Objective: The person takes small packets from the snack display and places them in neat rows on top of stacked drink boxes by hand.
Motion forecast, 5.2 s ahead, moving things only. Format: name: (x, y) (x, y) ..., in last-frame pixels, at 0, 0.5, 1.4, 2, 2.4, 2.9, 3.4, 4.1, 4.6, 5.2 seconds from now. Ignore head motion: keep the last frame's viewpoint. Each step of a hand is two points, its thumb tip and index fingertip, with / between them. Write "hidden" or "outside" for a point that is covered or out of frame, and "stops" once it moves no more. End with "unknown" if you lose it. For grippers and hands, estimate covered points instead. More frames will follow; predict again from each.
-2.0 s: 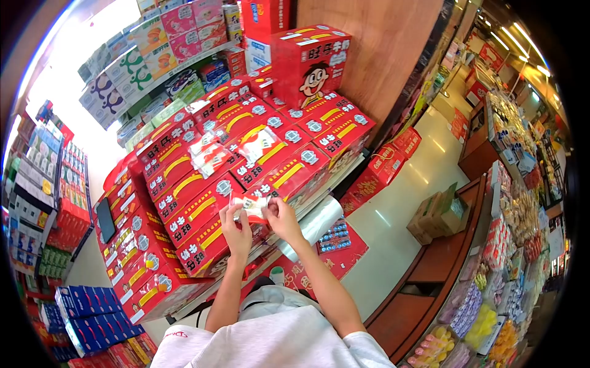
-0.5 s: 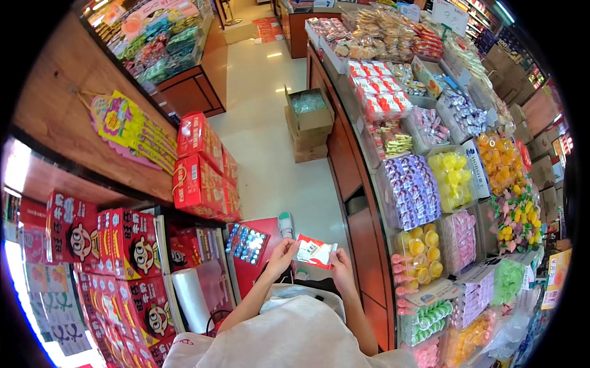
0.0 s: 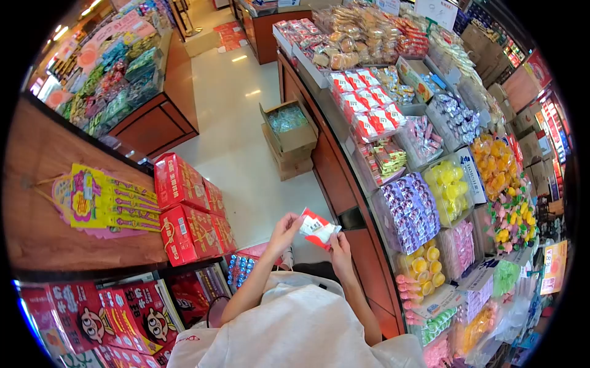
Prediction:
red and white snack packet: (317, 229) (326, 205) (361, 134) (361, 137) (364, 129) stops
left hand: (300, 220)/(301, 223) (316, 182)/(318, 182) (365, 113)/(367, 105) (361, 119)/(365, 110) (361, 121)/(360, 110) (291, 183)/(284, 177) (251, 251)/(245, 248) (201, 289)/(197, 288) (185, 332)/(181, 332) outside
right hand: (333, 234)/(328, 238) (338, 205)/(336, 204) (368, 129)/(372, 131) (365, 129)/(372, 122) (360, 129)/(365, 118) (314, 167)/(310, 156) (264, 241)/(253, 230) (207, 284)/(207, 283) (175, 325)/(173, 328) outside

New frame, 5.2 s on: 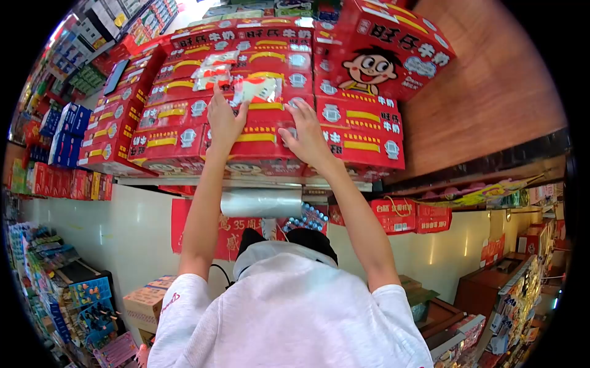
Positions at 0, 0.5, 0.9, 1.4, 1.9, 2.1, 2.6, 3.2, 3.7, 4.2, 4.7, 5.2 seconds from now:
red and white snack packet: (257, 89) (261, 89) (264, 89) (281, 122) (321, 215) (336, 226) (378, 277) (398, 323) (404, 339) (428, 347) (433, 355) outside
left hand: (246, 102)/(216, 83) (248, 93)/(239, 79) (249, 96)/(242, 86) (256, 111)/(255, 116) (303, 189)/(303, 192) (323, 200)/(326, 202) (376, 258)/(373, 260) (407, 312)/(403, 313) (413, 328)/(409, 329) (441, 337)/(438, 337) (446, 346)/(443, 346) outside
right hand: (281, 131)/(289, 106) (268, 92)/(284, 73) (270, 89)/(284, 72) (305, 115)/(301, 127) (343, 228)/(335, 224) (354, 245)/(351, 236) (394, 296)/(396, 286) (404, 337)/(405, 336) (409, 353)/(409, 353) (426, 361)/(426, 360) (430, 367)/(430, 367) outside

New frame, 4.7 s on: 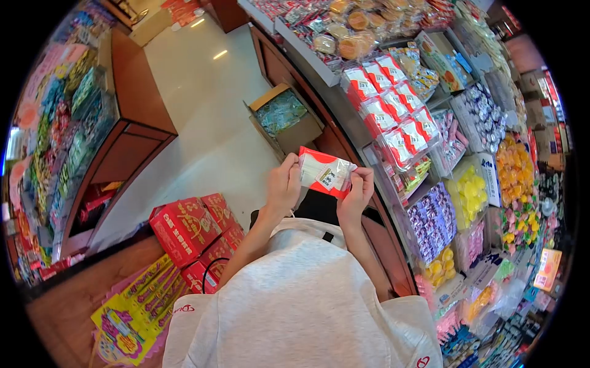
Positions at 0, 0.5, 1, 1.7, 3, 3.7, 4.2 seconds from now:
red and white snack packet: (325, 173) (391, 156) (418, 136) (426, 126) (424, 125) (424, 125) hidden
left hand: (295, 165)/(298, 168) (380, 137)/(378, 136) (413, 117)/(411, 117) (422, 113)/(421, 108) (339, 211)/(331, 197) (309, 290)/(299, 283) (284, 315)/(274, 311)
right hand: (352, 172)/(354, 174) (410, 165)/(409, 165) (433, 146)/(432, 145) (440, 136)/(440, 137) (347, 208)/(343, 208) (306, 288)/(303, 288) (285, 310)/(283, 308)

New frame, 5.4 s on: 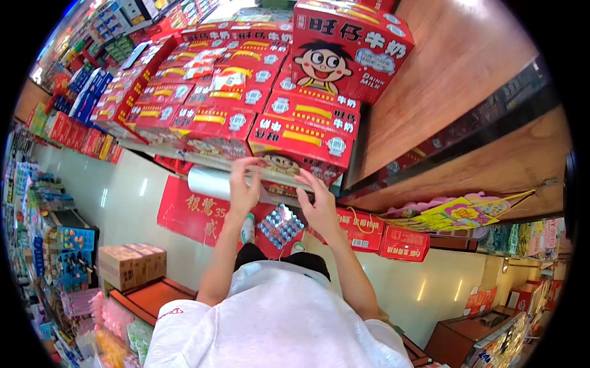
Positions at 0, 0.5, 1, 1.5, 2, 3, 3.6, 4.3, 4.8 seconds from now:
red and white snack packet: (228, 85) (228, 85) (227, 81) (224, 85) (232, 128) (293, 326) outside outside outside
left hand: (258, 169)/(257, 161) (213, 91)/(206, 87) (210, 82)/(210, 85) (204, 84)/(207, 89) (209, 131)/(210, 137) (282, 327)/(281, 324) outside outside outside
right hand: (300, 191)/(303, 170) (235, 104)/(250, 90) (237, 84)/(244, 80) (237, 88)/(246, 84) (245, 128)/(252, 122) (299, 339)/(302, 333) outside outside outside

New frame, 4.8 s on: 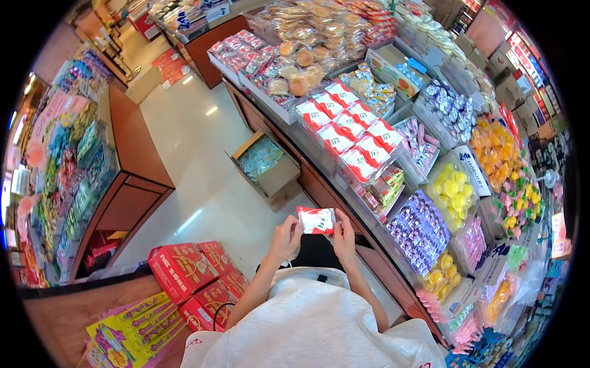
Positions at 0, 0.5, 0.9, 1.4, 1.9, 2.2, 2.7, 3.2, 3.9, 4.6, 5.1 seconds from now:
red and white snack packet: (316, 221) (340, 176) (352, 128) (347, 126) (347, 126) (349, 127) (349, 127) (349, 127) hidden hidden hidden
left hand: (301, 224)/(297, 226) (326, 173)/(323, 169) (348, 130)/(350, 122) (348, 135)/(350, 119) (346, 136)/(348, 119) (310, 170)/(303, 156) (296, 259)/(289, 252) (287, 324)/(279, 320) (256, 360)/(248, 358) outside outside
right hand: (337, 223)/(333, 213) (359, 183)/(355, 177) (367, 139)/(366, 130) (352, 138)/(355, 121) (351, 138)/(353, 122) (336, 152)/(335, 139) (301, 261)/(289, 257) (297, 319)/(287, 318) (262, 352)/(258, 352) outside outside

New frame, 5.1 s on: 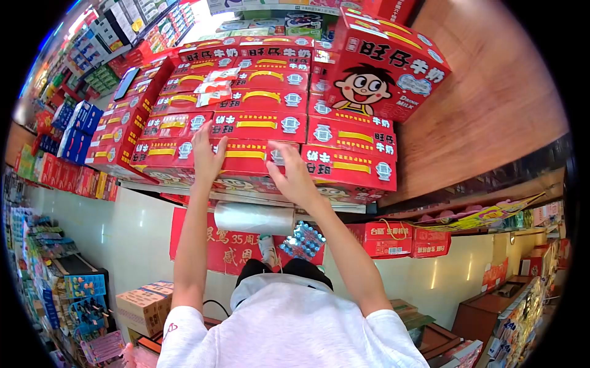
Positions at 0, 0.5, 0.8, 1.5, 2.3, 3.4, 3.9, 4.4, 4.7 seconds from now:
red and white snack packet: (213, 97) (214, 96) (214, 97) (224, 123) (223, 139) (364, 286) (337, 310) (336, 326) (341, 351)
left hand: (226, 139)/(210, 120) (219, 102)/(196, 91) (210, 100)/(201, 98) (207, 122)/(207, 118) (196, 135)/(200, 128) (359, 276)/(362, 272) (344, 304)/(350, 302) (344, 323)/(346, 320) (351, 349)/(354, 346)
right hand: (270, 164)/(273, 143) (223, 111)/(231, 93) (221, 105)/(229, 87) (237, 111)/(238, 106) (244, 134)/(243, 125) (373, 294)/(374, 289) (338, 317)/(341, 314) (339, 334)/(342, 331) (341, 359)/(343, 354)

